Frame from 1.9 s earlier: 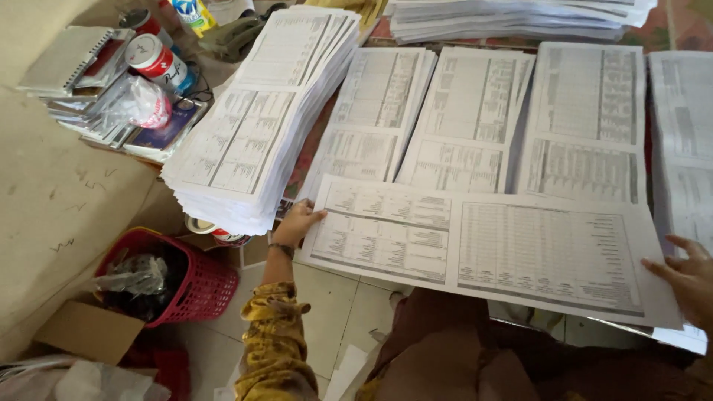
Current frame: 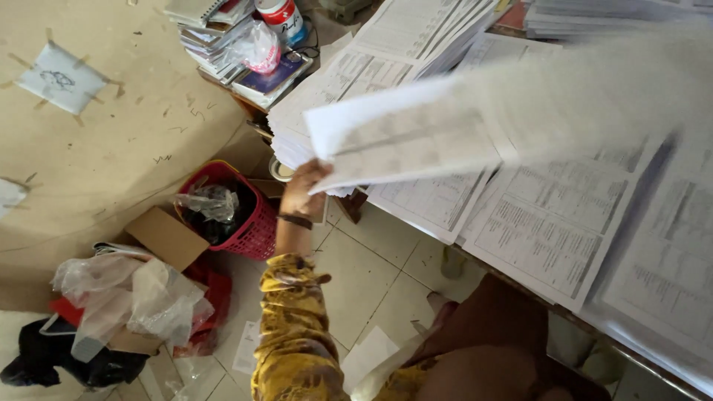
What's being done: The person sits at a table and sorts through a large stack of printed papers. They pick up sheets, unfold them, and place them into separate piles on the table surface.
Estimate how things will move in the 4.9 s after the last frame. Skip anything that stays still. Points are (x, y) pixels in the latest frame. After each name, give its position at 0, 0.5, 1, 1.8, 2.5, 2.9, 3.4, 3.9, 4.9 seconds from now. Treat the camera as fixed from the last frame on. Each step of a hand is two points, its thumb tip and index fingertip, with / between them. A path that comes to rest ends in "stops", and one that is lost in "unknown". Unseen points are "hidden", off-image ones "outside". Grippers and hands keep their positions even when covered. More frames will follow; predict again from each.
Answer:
set of long printed sheets: (496, 117) (377, 50) (384, 55) (380, 61) stops
set of long printed sheets: hidden hidden hidden outside outside outside outside outside (631, 219)
left hand: (331, 187)/(341, 176) (301, 130)/(296, 117) (306, 127)/(288, 138) (455, 224)/(469, 208) outside outside (625, 354)/(659, 294) (634, 324)/(659, 302) (461, 261)/(452, 198)

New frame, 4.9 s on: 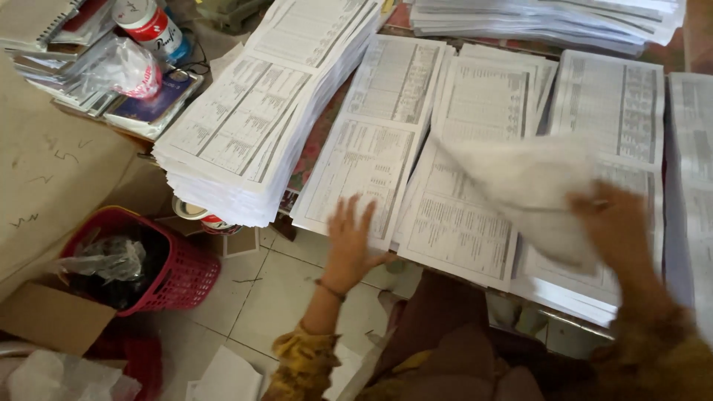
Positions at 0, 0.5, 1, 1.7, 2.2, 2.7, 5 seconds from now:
set of long printed sheets: (524, 189) (552, 78) (384, 153) (383, 166) (419, 245) (503, 222) (498, 212)
left hand: (395, 259)/(374, 201) (331, 208)/(332, 196) (320, 273)/(282, 267) (339, 272)/(345, 281) (245, 285)/(253, 287) (309, 190)/(313, 173) (324, 188)/(331, 180)
right hand: (563, 204)/(578, 187) (582, 90)/(577, 62) (379, 254)/(357, 237) (373, 272)/(367, 233) (626, 240)/(611, 220) outside/(706, 268) unknown

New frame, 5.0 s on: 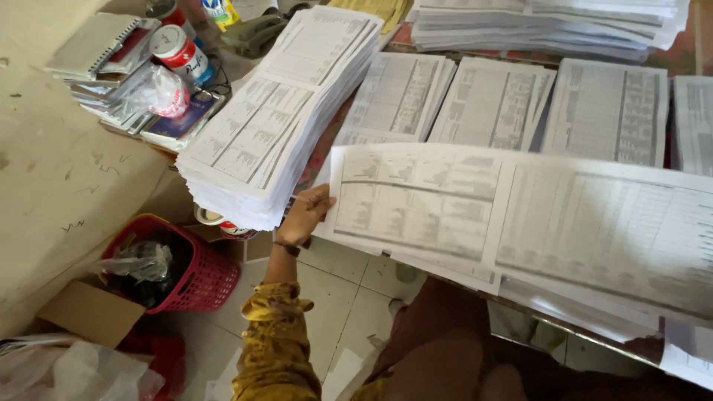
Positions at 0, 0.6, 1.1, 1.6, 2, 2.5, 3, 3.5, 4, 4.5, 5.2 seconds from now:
set of long printed sheets: (507, 221) (476, 185) (283, 69) (290, 90) stops
set of long printed sheets: hidden hidden hidden hidden hidden outside outside outside (648, 193) (649, 165) (479, 179)
left hand: (332, 198)/(338, 191) (314, 217)/(316, 203) (243, 186)/(231, 183) (246, 183)/(224, 176) (247, 200)/(227, 191) (491, 230)/(503, 212) (667, 370)/(707, 341) (692, 340)/outside (532, 294)/(538, 291) (442, 278)/(434, 238) (419, 257)/(417, 228)

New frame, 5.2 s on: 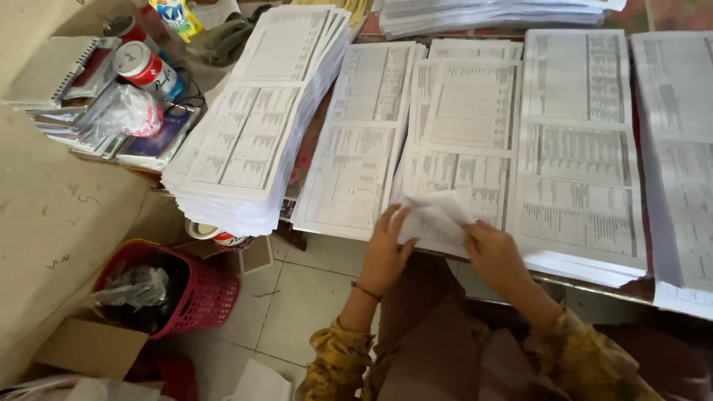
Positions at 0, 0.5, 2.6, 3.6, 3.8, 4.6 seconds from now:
set of long printed sheets: (462, 156) (465, 153) (511, 73) (379, 169) (358, 168) (489, 167)
left hand: (415, 237)/(410, 209) (386, 245)/(376, 213) (370, 217)/(381, 199) (353, 269)/(349, 260) (298, 280)/(300, 271) (286, 185)/(282, 204)
right hand: (461, 237)/(457, 234) (479, 224)/(478, 223) (469, 105)/(456, 92) (413, 243)/(401, 217) (519, 203)/(512, 196) outside

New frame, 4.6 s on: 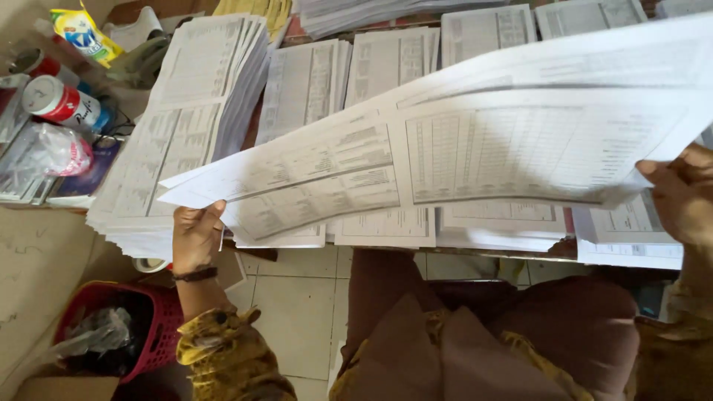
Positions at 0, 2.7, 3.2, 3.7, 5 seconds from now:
set of long printed sheets: (429, 150) (243, 90) (177, 102) (184, 104) (211, 97)
left hand: (223, 202)/(222, 222) (159, 238)/(153, 226) (141, 208)/(130, 202) (146, 219)/(146, 218) (592, 228)/(597, 225)

